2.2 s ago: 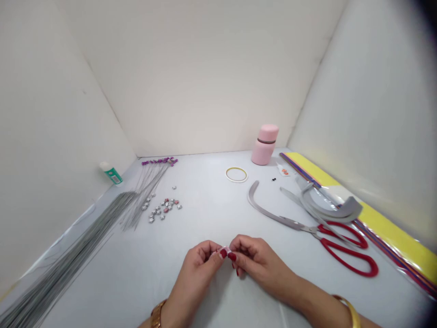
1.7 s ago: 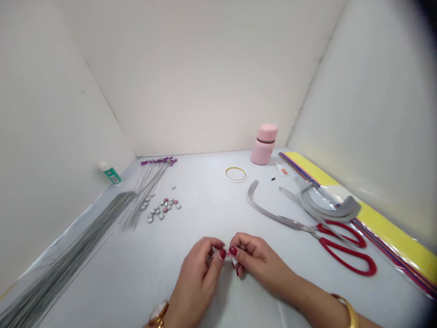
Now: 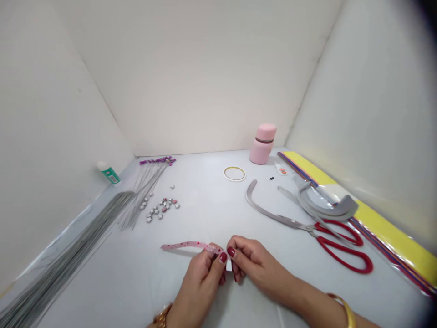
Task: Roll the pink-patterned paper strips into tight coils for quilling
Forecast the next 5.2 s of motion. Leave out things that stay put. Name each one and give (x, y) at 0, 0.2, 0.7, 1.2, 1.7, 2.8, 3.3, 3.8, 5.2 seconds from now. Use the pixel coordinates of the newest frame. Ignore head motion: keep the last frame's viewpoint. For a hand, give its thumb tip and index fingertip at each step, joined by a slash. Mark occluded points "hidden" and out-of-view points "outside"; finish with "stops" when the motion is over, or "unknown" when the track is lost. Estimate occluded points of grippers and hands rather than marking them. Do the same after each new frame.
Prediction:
pink patterned paper strip: (201, 244) (204, 243) (207, 237) (215, 229) (218, 227) (222, 235) (225, 236) (224, 252) (222, 256)
left hand: (226, 252)/(227, 272) (224, 250)/(224, 270) (230, 255)/(230, 260) (225, 248)/(227, 262) (226, 252)/(226, 258) (226, 257)/(231, 251) (221, 253)/(226, 252) (224, 247)/(226, 252) (220, 242)/(219, 256)
right hand: (228, 248)/(230, 264) (227, 249)/(230, 262) (228, 246)/(232, 258) (228, 248)/(230, 260) (228, 253)/(229, 266) (233, 252)/(230, 260) (230, 258)/(229, 268) (223, 255)/(227, 263) (224, 255)/(220, 267)

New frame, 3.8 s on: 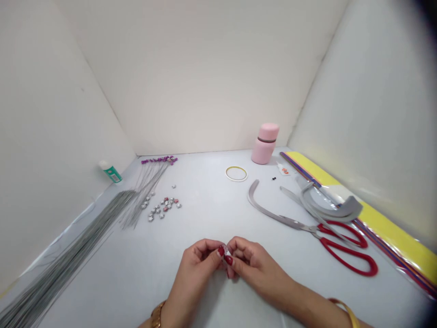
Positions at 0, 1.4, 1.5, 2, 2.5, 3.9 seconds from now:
pink patterned paper strip: (226, 252) (224, 257) (223, 257) (226, 278) (226, 278) (234, 265)
left hand: (227, 248)/(229, 252) (222, 243)/(222, 256) (221, 243)/(221, 259) (223, 245)/(221, 261) (219, 242)/(222, 258) (224, 250)/(228, 248)
right hand: (226, 256)/(229, 264) (226, 256)/(222, 268) (225, 257)/(220, 269) (223, 263)/(228, 282) (226, 255)/(226, 272) (230, 243)/(224, 258)

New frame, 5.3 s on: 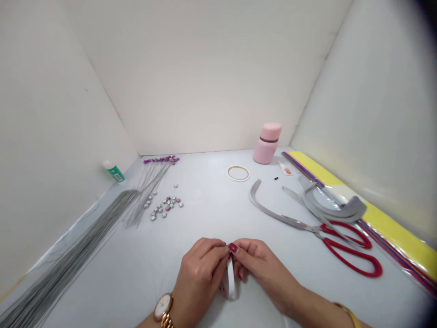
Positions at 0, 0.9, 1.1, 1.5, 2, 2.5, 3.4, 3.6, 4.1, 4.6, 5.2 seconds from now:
pink patterned paper strip: (231, 275) (236, 270) (235, 270) (235, 264) (231, 268) (228, 270) (227, 250) (226, 252) (227, 251) (229, 252) (240, 266)
left hand: (224, 257)/(234, 254) (224, 245)/(225, 250) unknown
right hand: (232, 243)/(231, 265) (226, 252)/(226, 264) (228, 250)/(226, 263) (229, 246)/(225, 250) (227, 250)/(228, 263) (231, 243)/(228, 261) (228, 248)/(227, 260) (227, 253)/(227, 264) (227, 251)/(229, 262) (226, 250)/(227, 261) (230, 244)/(227, 254)

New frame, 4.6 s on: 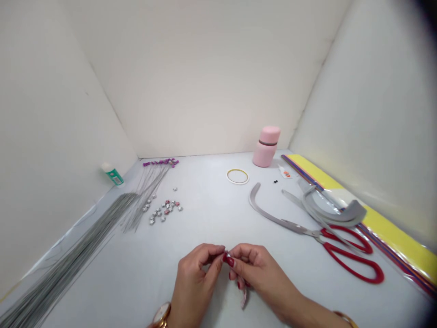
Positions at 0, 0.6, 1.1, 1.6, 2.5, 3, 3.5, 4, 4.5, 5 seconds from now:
pink patterned paper strip: (228, 258) (239, 273) (239, 278) (231, 280) (231, 276) (235, 270) (237, 271) (237, 269) (233, 267) (227, 266)
left hand: (220, 257)/(224, 252) (223, 257)/(231, 252) (223, 251)/(227, 255) (220, 255)/(227, 258) (226, 254)/(233, 255) (224, 249)/(226, 246) (221, 256)/(229, 256) (226, 254)/(231, 246) (224, 250)/(226, 251) (222, 257)/(232, 255)
right hand: (226, 256)/(226, 267) (229, 250)/(226, 260) (228, 255)/(227, 265) (228, 252)/(229, 268) (229, 247)/(230, 260) (228, 253)/(229, 265) (229, 250)/(229, 260) (229, 250)/(228, 257) (226, 254)/(230, 266) (228, 252)/(228, 262)

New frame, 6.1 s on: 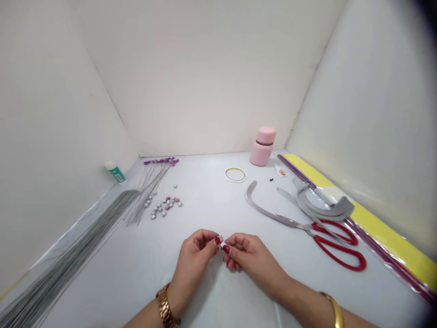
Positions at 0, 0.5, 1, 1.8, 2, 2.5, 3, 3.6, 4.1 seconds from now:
left hand: (219, 239)/(219, 241) (217, 246)/(226, 247) (221, 239)/(222, 240) (222, 236)/(225, 247) (226, 241)/(228, 243) (222, 241)/(224, 241) stops

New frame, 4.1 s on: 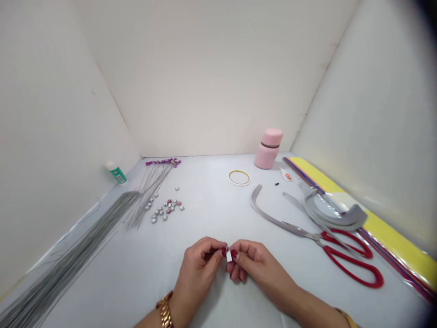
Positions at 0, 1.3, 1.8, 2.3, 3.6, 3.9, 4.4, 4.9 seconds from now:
pink patterned paper strip: (229, 254) (227, 252) (220, 248) (220, 250) (221, 247) (221, 245) (221, 245) (226, 248)
left hand: (224, 250)/(227, 251) (226, 251)/(229, 251) (216, 246)/(221, 241) (218, 247)/(223, 244) (220, 242)/(222, 240) (220, 241)/(223, 240) (220, 242)/(225, 242) (224, 244)/(229, 245)
right hand: (230, 251)/(230, 262) (226, 255)/(231, 268) (232, 241)/(236, 251) (231, 243)/(235, 257) (230, 242)/(235, 257) (230, 243)/(234, 259) (230, 242)/(235, 257) (231, 250)/(232, 256)

